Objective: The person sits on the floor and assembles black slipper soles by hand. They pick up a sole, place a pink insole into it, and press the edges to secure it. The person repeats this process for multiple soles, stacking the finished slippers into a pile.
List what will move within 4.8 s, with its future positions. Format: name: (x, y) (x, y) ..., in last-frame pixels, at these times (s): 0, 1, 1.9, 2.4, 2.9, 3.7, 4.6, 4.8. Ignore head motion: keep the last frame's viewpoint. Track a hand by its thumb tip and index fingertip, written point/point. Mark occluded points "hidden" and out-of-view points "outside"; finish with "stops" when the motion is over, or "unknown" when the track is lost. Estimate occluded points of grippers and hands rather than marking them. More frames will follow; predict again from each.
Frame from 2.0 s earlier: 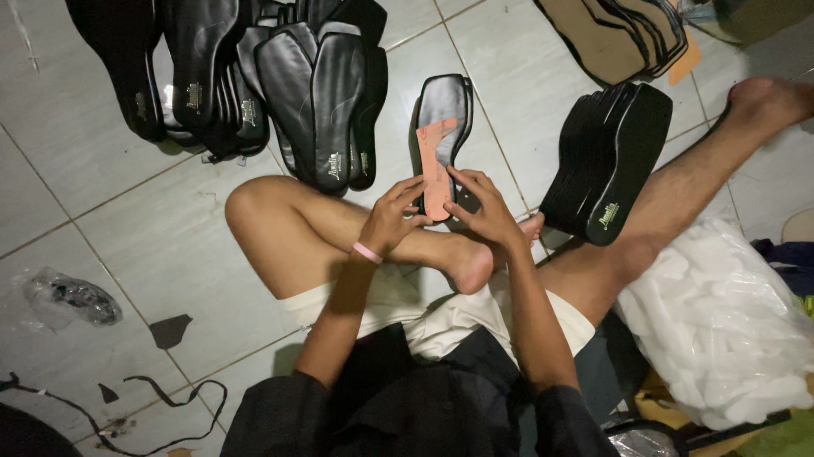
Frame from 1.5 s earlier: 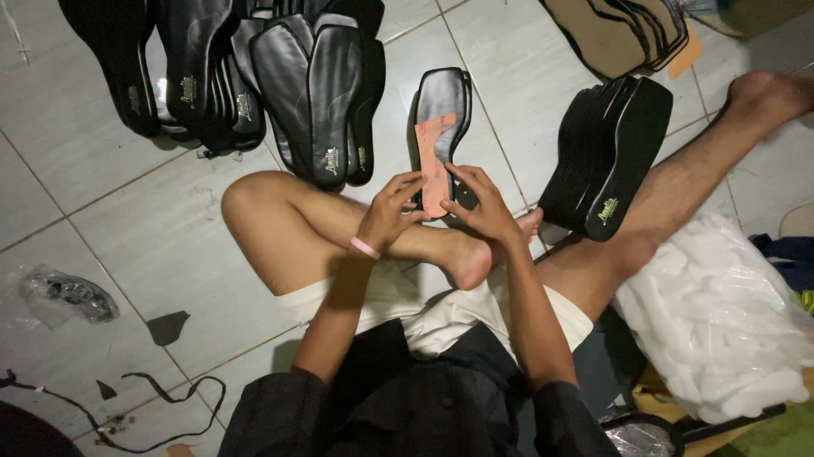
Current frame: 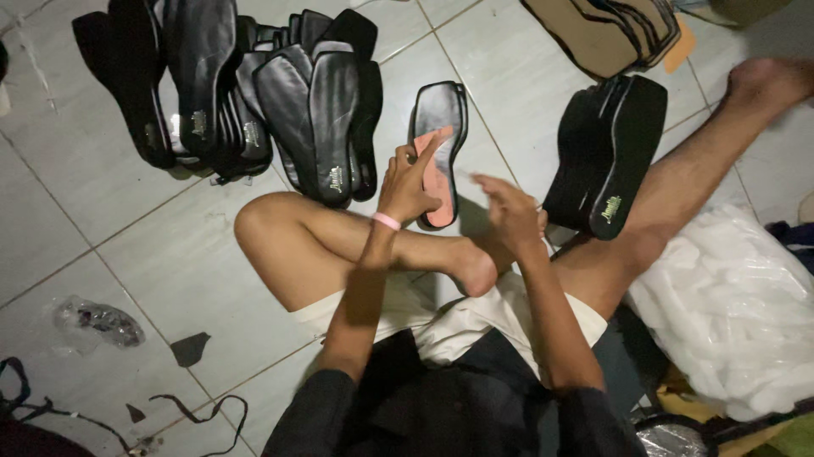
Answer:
left hand: (437, 202)/(436, 136) (445, 183)/(422, 137) (420, 220)/(422, 187) (425, 206)/(423, 158) (426, 203)/(421, 166) (420, 209)/(423, 163) (428, 206)/(414, 146) (428, 205)/(429, 140)
right hand: (487, 194)/(478, 180) (460, 196)/(463, 174) (433, 218)/(444, 171) (433, 220)/(445, 172) (433, 219)/(446, 171) (438, 216)/(443, 174) (481, 173)/(485, 161) (499, 156)/(490, 154)

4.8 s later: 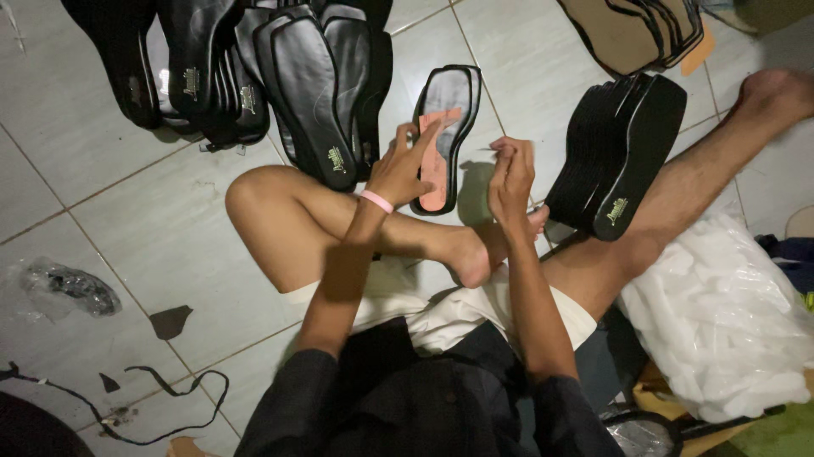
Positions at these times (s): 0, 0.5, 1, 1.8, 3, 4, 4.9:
pink insole template: (434, 160) (432, 162) (434, 142) (424, 143) (436, 158) (437, 158) (435, 151)
thin marking pen: (490, 149) (455, 133) (494, 167) (471, 171) hidden hidden hidden
black slipper sole: (444, 136) (444, 136) (444, 128) (279, 97) stops
left hand: (428, 190)/(435, 122) (430, 189)/(437, 124) (448, 171)/(433, 129) (443, 172)/(424, 135) (429, 216)/(430, 175) (433, 192)/(427, 170) (432, 196)/(439, 131)
right hand: (506, 145)/(496, 142) (461, 152)/(457, 132) (522, 174)/(511, 167) (479, 171)/(477, 161) (441, 212)/(451, 160) (457, 180)/(473, 149) (455, 173)/(444, 152)

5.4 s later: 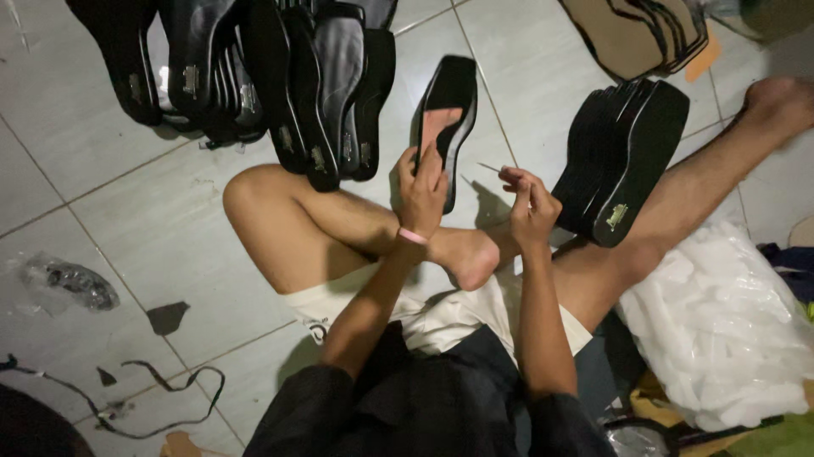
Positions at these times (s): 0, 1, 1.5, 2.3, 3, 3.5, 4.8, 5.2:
pink insole template: (434, 142) (437, 164) (437, 164) (440, 167) (440, 165) (418, 136) (435, 159) (434, 161)
black slipper sole: (444, 124) (304, 104) stops
black slipper sole: hidden (446, 142) (446, 142) (446, 142) (446, 142) (447, 130) (328, 100) (328, 100)
left hand: (446, 175)/(434, 143) (425, 215)/(429, 167) (421, 210)/(432, 173) (434, 197)/(442, 135) (447, 198)/(436, 141) (425, 166)/(409, 142) (423, 212)/(429, 164) (417, 206)/(428, 170)
right hand: (524, 175)/(512, 168) (446, 199)/(452, 160) (447, 200)/(450, 162) (493, 150)/(486, 141) (500, 183)/(494, 173) (523, 172)/(512, 165) (441, 194)/(450, 157) (442, 201)/(450, 162)

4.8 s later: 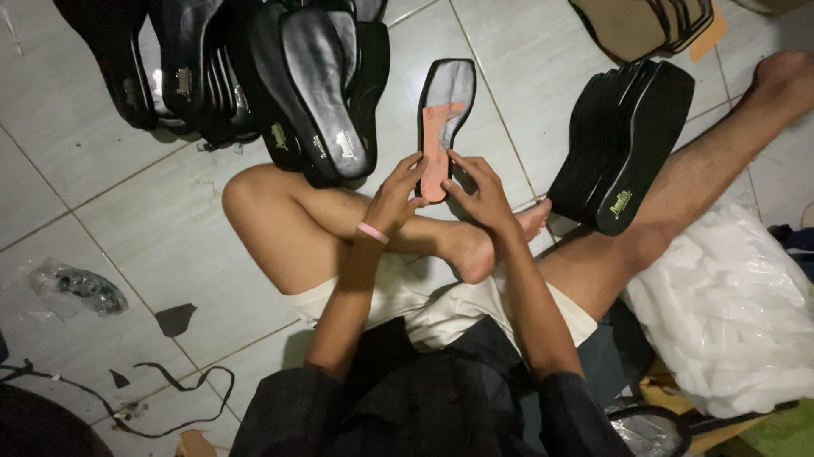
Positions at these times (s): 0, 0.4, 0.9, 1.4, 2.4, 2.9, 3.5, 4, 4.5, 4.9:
pink insole template: (434, 151) (433, 153) (433, 153) (436, 152) (440, 145) (302, 90) (436, 153) stops
black slipper sole: (443, 128) (443, 128) (443, 128) (443, 128) (445, 124) (334, 105) stops
left hand: (424, 205)/(428, 157) (418, 199)/(428, 162) (418, 197)/(428, 163) (431, 186)/(430, 140) (447, 176)/(432, 137) (308, 146)/(300, 141) (434, 205)/(410, 150) (418, 202)/(425, 156) (426, 194)/(425, 157) (425, 185)/(432, 131)
right hand: (442, 186)/(449, 149) (442, 194)/(449, 154) (440, 191)/(448, 152) (505, 130)/(496, 125) (521, 166)/(513, 157) (528, 162)/(517, 156) (443, 189)/(452, 150) (435, 195)/(441, 148) (431, 190)/(443, 141) (493, 128)/(485, 124)

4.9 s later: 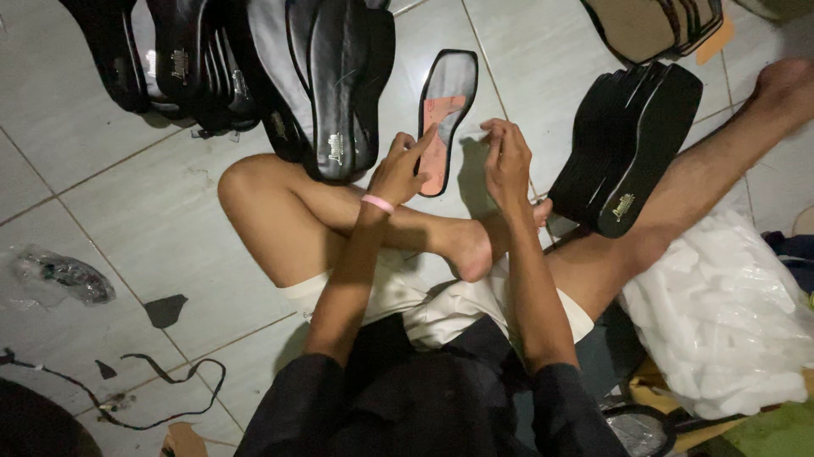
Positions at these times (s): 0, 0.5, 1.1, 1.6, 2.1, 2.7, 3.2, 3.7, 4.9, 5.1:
pink insole template: (435, 145) (433, 147) (440, 126) (374, 87) (434, 129) (435, 137) (432, 142) (432, 143) stops
thin marking pen: (486, 135) (445, 124) (489, 150) (488, 152) hidden hidden hidden hidden (490, 132) (473, 114)
black slipper sole: (444, 121) (444, 121) (449, 113) (301, 72) stops
black slipper sole: hidden hidden (429, 108) (429, 108) (442, 117) stops
left hand: (425, 179)/(433, 124) (426, 178)/(440, 117) (437, 149)/(432, 129) (393, 124)/(392, 117) (444, 165)/(428, 115) (426, 198)/(418, 145) (425, 197)/(424, 149) (424, 198)/(425, 153) (431, 172)/(436, 104) (432, 175)/(438, 107)
right hand: (496, 124)/(489, 119) (448, 146)/(445, 131) (517, 158)/(503, 152) (517, 150)/(503, 149) (443, 170)/(454, 134) (444, 178)/(454, 132) (440, 185)/(445, 138) (437, 192)/(443, 137) (504, 115)/(493, 110) (481, 118)/(476, 106)

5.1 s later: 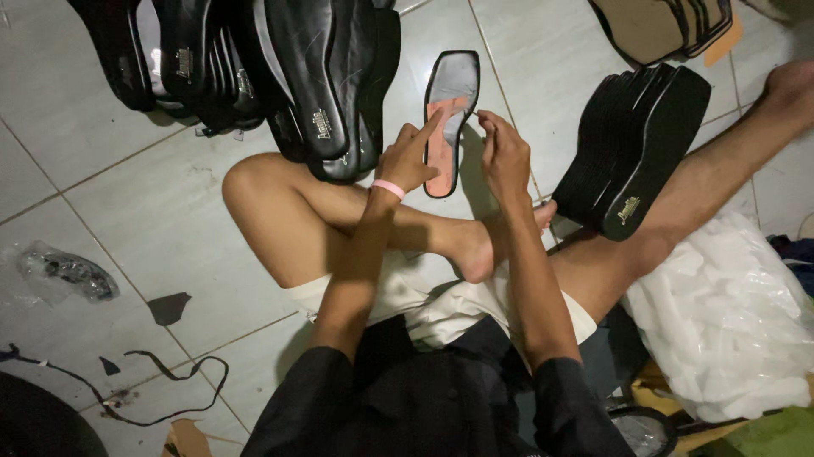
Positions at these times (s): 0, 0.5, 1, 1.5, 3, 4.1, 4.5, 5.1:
pink insole template: (440, 147) (437, 143) (445, 126) (366, 67) (430, 146) (437, 140) stops
thin marking pen: (478, 114) (488, 130) (497, 143) (498, 139) hidden hidden hidden (477, 109)
black slipper sole: (448, 122) (448, 122) (451, 111) (282, 70) stops
left hand: (435, 174)/(443, 106) (435, 170)/(446, 108) (444, 149)/(438, 128) (376, 107)/(363, 88) (416, 195)/(423, 149) (431, 194)/(437, 132) (437, 189)/(438, 127) (437, 179)/(459, 96)
right hand: (486, 118)/(481, 106) (452, 165)/(444, 145) (525, 148)/(513, 142) (527, 142)/(512, 139) (431, 193)/(441, 143) (443, 182)/(446, 136) (440, 181)/(444, 134) (487, 113)/(481, 100)

